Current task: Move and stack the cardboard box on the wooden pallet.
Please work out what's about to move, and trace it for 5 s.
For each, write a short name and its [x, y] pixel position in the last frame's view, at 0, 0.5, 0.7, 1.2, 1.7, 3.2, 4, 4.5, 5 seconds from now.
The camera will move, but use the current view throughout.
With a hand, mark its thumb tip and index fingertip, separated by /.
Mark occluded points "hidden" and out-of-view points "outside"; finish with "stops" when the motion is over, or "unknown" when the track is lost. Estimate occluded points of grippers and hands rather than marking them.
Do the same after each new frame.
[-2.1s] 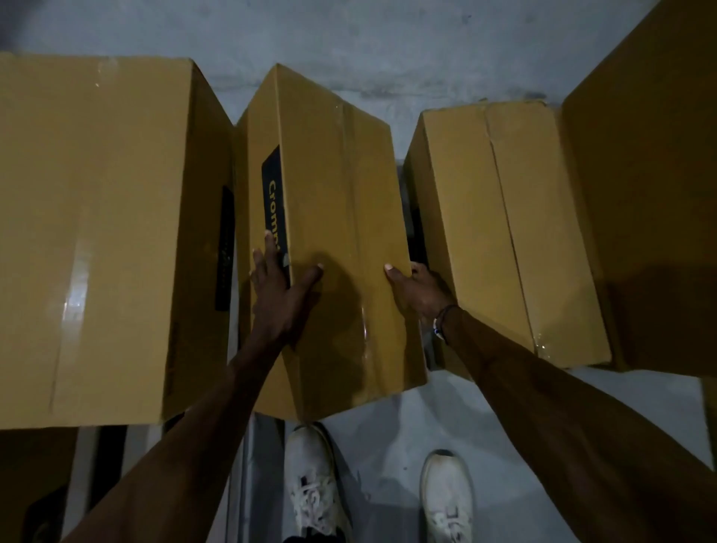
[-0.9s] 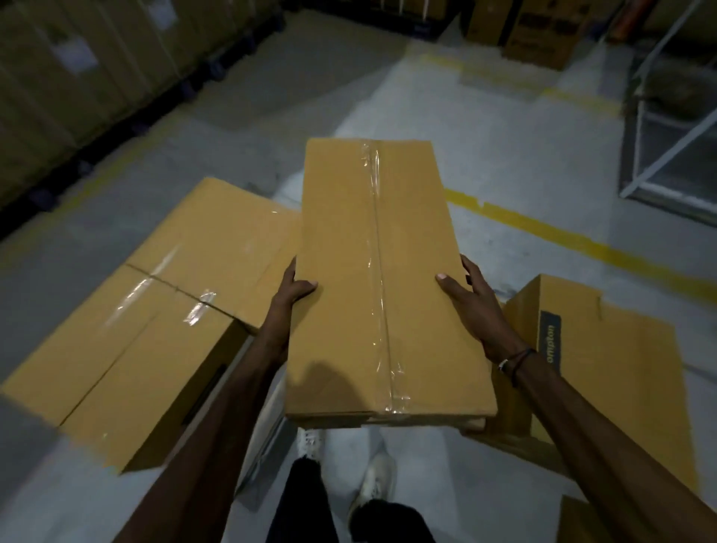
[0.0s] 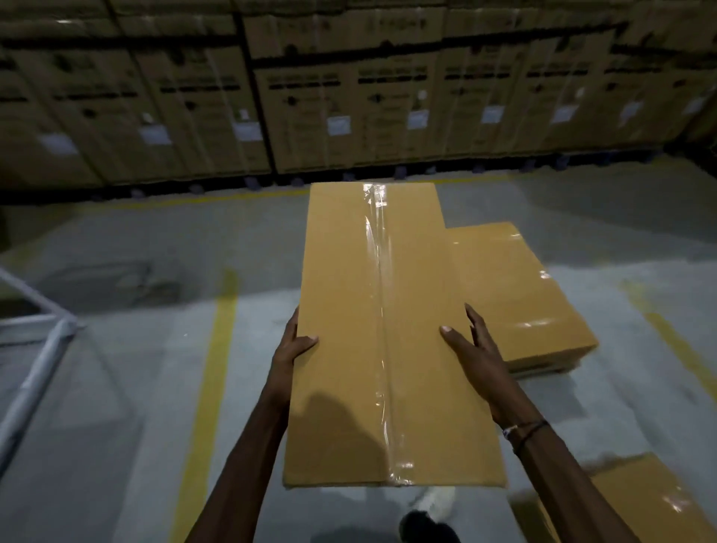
cardboard box with clear tape: [384, 330] [197, 317] [157, 285] [153, 210] [228, 187] [393, 323] [405, 346] [408, 349] [410, 349]
left hand: [320, 341]/[315, 308] [116, 358]/[116, 327] [79, 324]/[78, 300] [91, 229]/[96, 219] [173, 167]/[187, 162] [380, 292]/[395, 287] [390, 319]/[402, 314] [391, 322]/[401, 317] [386, 327]/[398, 323]
right hand: [442, 325]/[464, 298] [254, 292]/[266, 264] [214, 262]/[232, 238] [200, 195]/[219, 182] [248, 181]/[276, 175] [393, 338]/[411, 346] [404, 361]/[418, 374] [408, 370]/[420, 381] [405, 369]/[416, 379]

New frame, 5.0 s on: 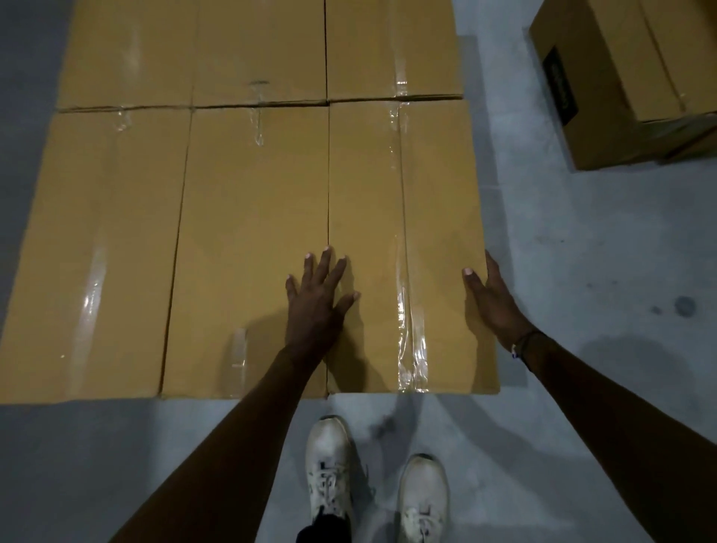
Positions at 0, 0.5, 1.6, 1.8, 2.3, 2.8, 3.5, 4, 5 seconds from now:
cardboard box with clear tape: [406, 244] [406, 233] [406, 227] [386, 235] stops
left hand: [358, 291]/[341, 258] [329, 417]/[331, 345] [332, 403]/[338, 349] [328, 427]/[326, 375] unknown
right hand: [467, 266]/[478, 248] [470, 349]/[485, 323] [478, 355]/[497, 328] [525, 382]/[533, 345] unknown

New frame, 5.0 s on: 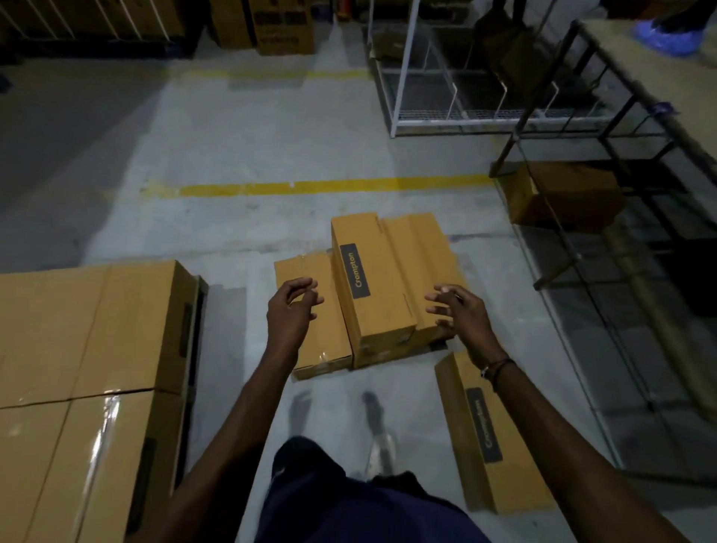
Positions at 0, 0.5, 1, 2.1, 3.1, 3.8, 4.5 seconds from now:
cardboard box with blue Crompton tape: [371, 280] [371, 280] [371, 282] [338, 294] [334, 295] [302, 252] [207, 267]
left hand: [310, 288]/[311, 282] [347, 257]/[345, 253] [370, 259]/[361, 257] [344, 269]/[314, 270] [313, 270]/[298, 265] [248, 221]/[249, 224] [92, 267]/[88, 288]
right hand: [442, 290]/[433, 289] [427, 250]/[424, 250] [403, 256]/[403, 253] [359, 272]/[365, 270] [355, 269]/[364, 266] [321, 185]/[322, 178] [216, 189]/[204, 164]

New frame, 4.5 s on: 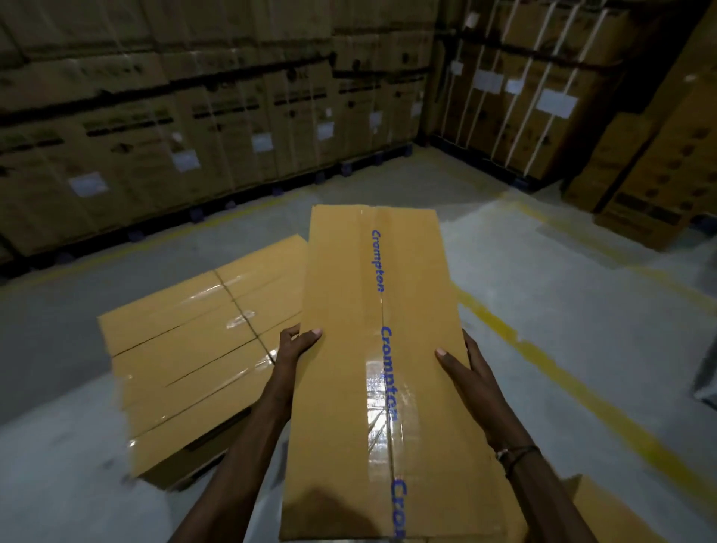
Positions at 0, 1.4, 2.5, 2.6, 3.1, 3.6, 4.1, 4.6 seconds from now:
cardboard box with blue Crompton tape: [387, 364] outside outside outside outside outside [16, 165] [111, 168]
left hand: [322, 333]/[312, 332] outside outside outside outside outside [5, 146]/[32, 148] [100, 149]/[124, 155]
right hand: [442, 351]/[453, 327] outside outside outside outside outside [17, 158]/[63, 167] [115, 169]/[142, 177]

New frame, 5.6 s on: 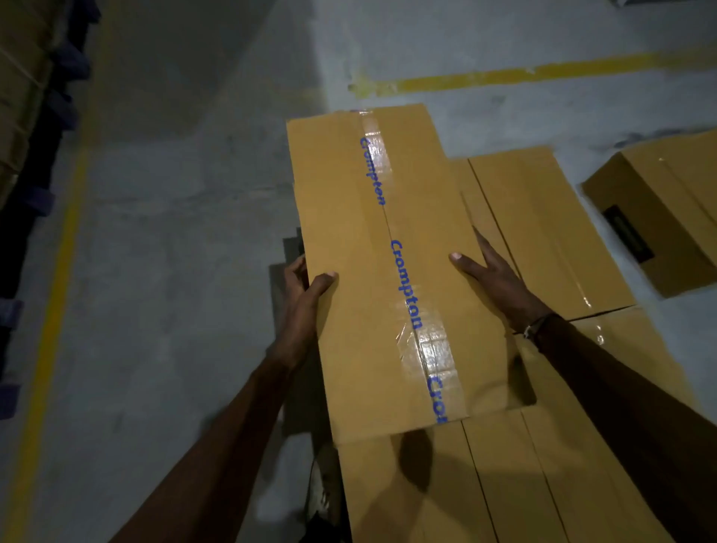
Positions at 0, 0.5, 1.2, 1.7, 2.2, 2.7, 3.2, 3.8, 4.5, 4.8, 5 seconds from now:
cardboard box with blue Crompton tape: [398, 269] [398, 279] [392, 274] [364, 228] [362, 229] [353, 240] stops
left hand: [333, 274]/[310, 262] [350, 291]/[324, 274] [363, 361]/[332, 337] [333, 312]/[313, 294] [335, 305]/[315, 289] [345, 333]/[318, 312] outside unknown
right hand: [454, 256]/[466, 225] [444, 272]/[458, 244] [472, 349]/[479, 321] [446, 295]/[453, 270] [439, 290]/[448, 266] [464, 304]/[472, 277] outside unknown

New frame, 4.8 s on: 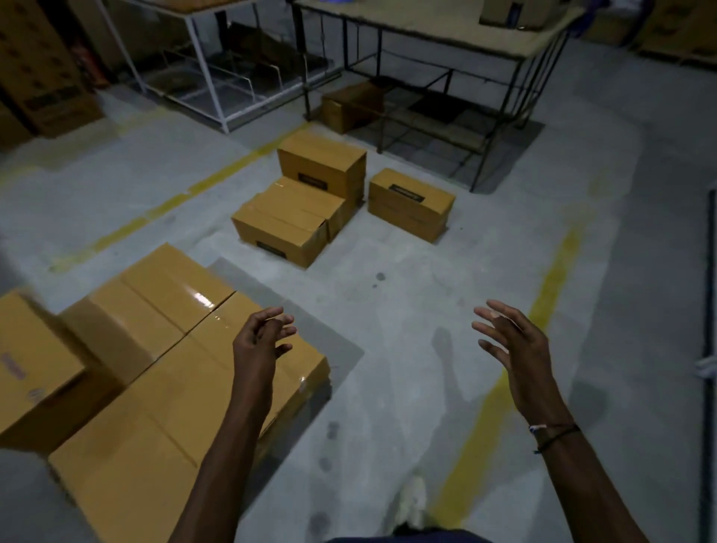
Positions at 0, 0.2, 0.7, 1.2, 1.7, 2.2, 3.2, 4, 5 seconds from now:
left hand: [277, 319]/[284, 312] [339, 270]/[345, 268] [388, 199]/[394, 197] [418, 136]/[422, 137] [438, 114]/[441, 113] [432, 112]/[434, 113] [401, 175]/[401, 176] [402, 195]/[402, 197] [415, 191]/[409, 199]
right hand: [495, 315]/[489, 304] [533, 281]/[523, 273] [527, 198]/[520, 195] [526, 133]/[521, 133] [522, 98]/[516, 100] [486, 82]/[482, 83] [419, 167]/[414, 165] [412, 192]/[410, 182] [426, 172]/[422, 170]

